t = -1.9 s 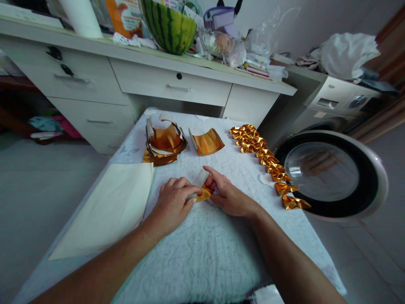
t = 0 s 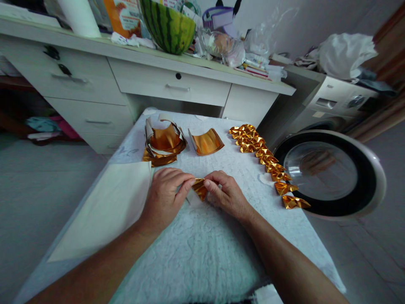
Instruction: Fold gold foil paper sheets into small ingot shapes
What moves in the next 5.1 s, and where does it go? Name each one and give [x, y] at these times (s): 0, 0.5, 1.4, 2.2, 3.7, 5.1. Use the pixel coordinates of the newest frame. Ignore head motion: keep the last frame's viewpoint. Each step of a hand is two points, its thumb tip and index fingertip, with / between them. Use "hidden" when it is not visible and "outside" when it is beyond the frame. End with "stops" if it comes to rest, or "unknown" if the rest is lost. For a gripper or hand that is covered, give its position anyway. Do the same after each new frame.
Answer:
gold foil paper sheet: [199, 190] [196, 189] [203, 179] [202, 176] [199, 177] [197, 181]
left hand: [194, 180]/[195, 181] [188, 174]/[191, 176] [191, 180]/[191, 183] [188, 179]/[189, 180] [191, 184]/[193, 182] [187, 194]/[191, 194]
right hand: [205, 182]/[204, 188] [205, 183]/[208, 190] [211, 178]/[214, 186] [214, 181]/[212, 164] [198, 194]/[193, 194] [197, 192]/[197, 197]

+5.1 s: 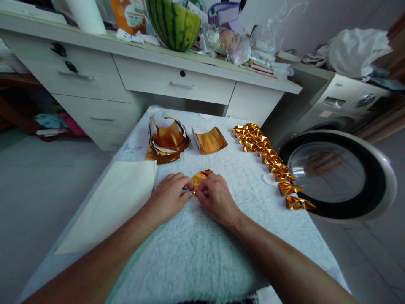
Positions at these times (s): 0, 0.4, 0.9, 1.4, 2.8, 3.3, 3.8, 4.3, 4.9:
left hand: [190, 192]/[194, 192] [188, 187]/[193, 192] [191, 191]/[193, 193] [191, 191]/[193, 192] [187, 192]/[194, 193] [190, 192]/[194, 192] [192, 193]/[193, 193] [194, 191]/[198, 192] [182, 176]/[188, 176]
right hand: [200, 191]/[199, 195] [199, 190]/[199, 194] [200, 190]/[199, 194] [201, 191]/[200, 194] [208, 194]/[203, 171] [215, 169]/[210, 173] [210, 178]/[208, 175] [215, 173]/[212, 178] [211, 187]/[205, 189]

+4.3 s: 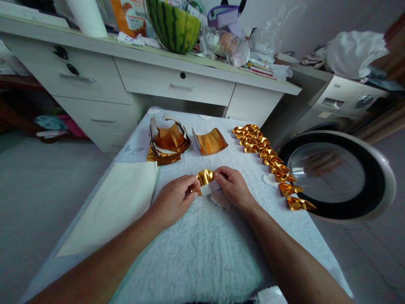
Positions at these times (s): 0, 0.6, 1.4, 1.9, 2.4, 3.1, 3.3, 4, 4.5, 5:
gold foil paper sheet: [205, 181] [198, 183] [198, 184] [198, 182] [198, 183] stops
left hand: [195, 192]/[199, 193] [183, 177]/[189, 177] [186, 185]/[192, 182] [189, 190]/[199, 179] [190, 191]/[198, 184] [195, 203]/[199, 204] [195, 200]/[198, 202] [196, 195]/[196, 200] stops
right hand: [215, 174]/[213, 179] [211, 188]/[206, 190] [211, 192]/[202, 193] [205, 198]/[198, 199] [204, 202]/[202, 203] [206, 204]/[205, 205] [205, 203]/[205, 206] [211, 198]/[203, 196] [210, 196]/[204, 197] [205, 199]/[201, 197]

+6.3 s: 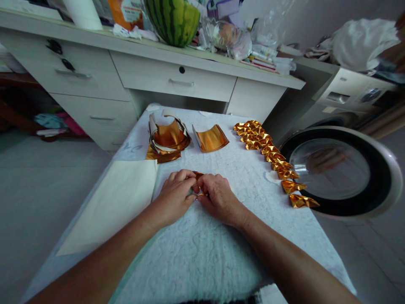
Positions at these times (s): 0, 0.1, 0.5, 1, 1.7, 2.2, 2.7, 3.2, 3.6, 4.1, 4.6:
left hand: [194, 195]/[197, 193] [193, 195]/[197, 192] [194, 194]/[198, 190] [191, 195]/[198, 189] [187, 177]/[193, 174] [191, 181]/[195, 183] [182, 188]/[192, 177] [190, 184]/[192, 187] stops
right hand: [201, 195]/[198, 191] [203, 197]/[197, 190] [210, 200]/[196, 189] [217, 201]/[207, 196] [207, 194]/[202, 197] [209, 192]/[207, 194] [215, 186]/[211, 188] [217, 188]/[211, 189] [217, 185]/[210, 187] [216, 183]/[212, 186] [216, 182]/[214, 183]

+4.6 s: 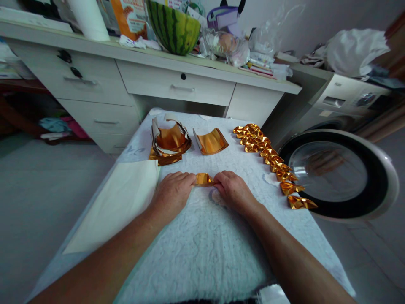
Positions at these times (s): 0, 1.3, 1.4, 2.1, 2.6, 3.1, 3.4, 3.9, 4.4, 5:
left hand: [192, 185]/[193, 189] [193, 185]/[190, 188] [193, 185]/[189, 187] [192, 184]/[186, 186] [191, 184]/[189, 184] [191, 185]/[189, 187] [191, 184]/[189, 186] [196, 186]/[189, 186] [191, 186]/[191, 181] [191, 186]/[193, 187]
right hand: [216, 184]/[215, 185] [212, 184]/[210, 187] [212, 183]/[210, 186] [210, 182]/[210, 183] [210, 181]/[211, 183] [209, 183]/[205, 186] [204, 185]/[205, 184] [204, 184]/[205, 183] [206, 183]/[211, 172] [217, 183]/[217, 169]

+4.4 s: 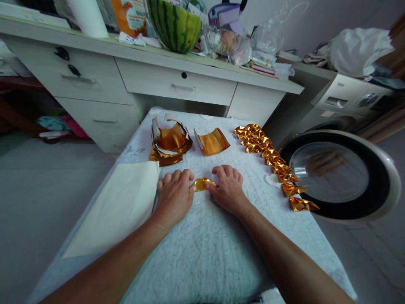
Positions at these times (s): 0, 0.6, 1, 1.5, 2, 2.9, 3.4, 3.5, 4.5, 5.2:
right hand: [207, 184]/[212, 173] [218, 183]/[218, 170] [210, 185]/[206, 186] [198, 187]/[201, 182] [197, 188]/[197, 172] [219, 184]/[217, 162] [215, 187]/[210, 181] [214, 186]/[208, 179] [216, 188]/[209, 183] [212, 186]/[210, 188]

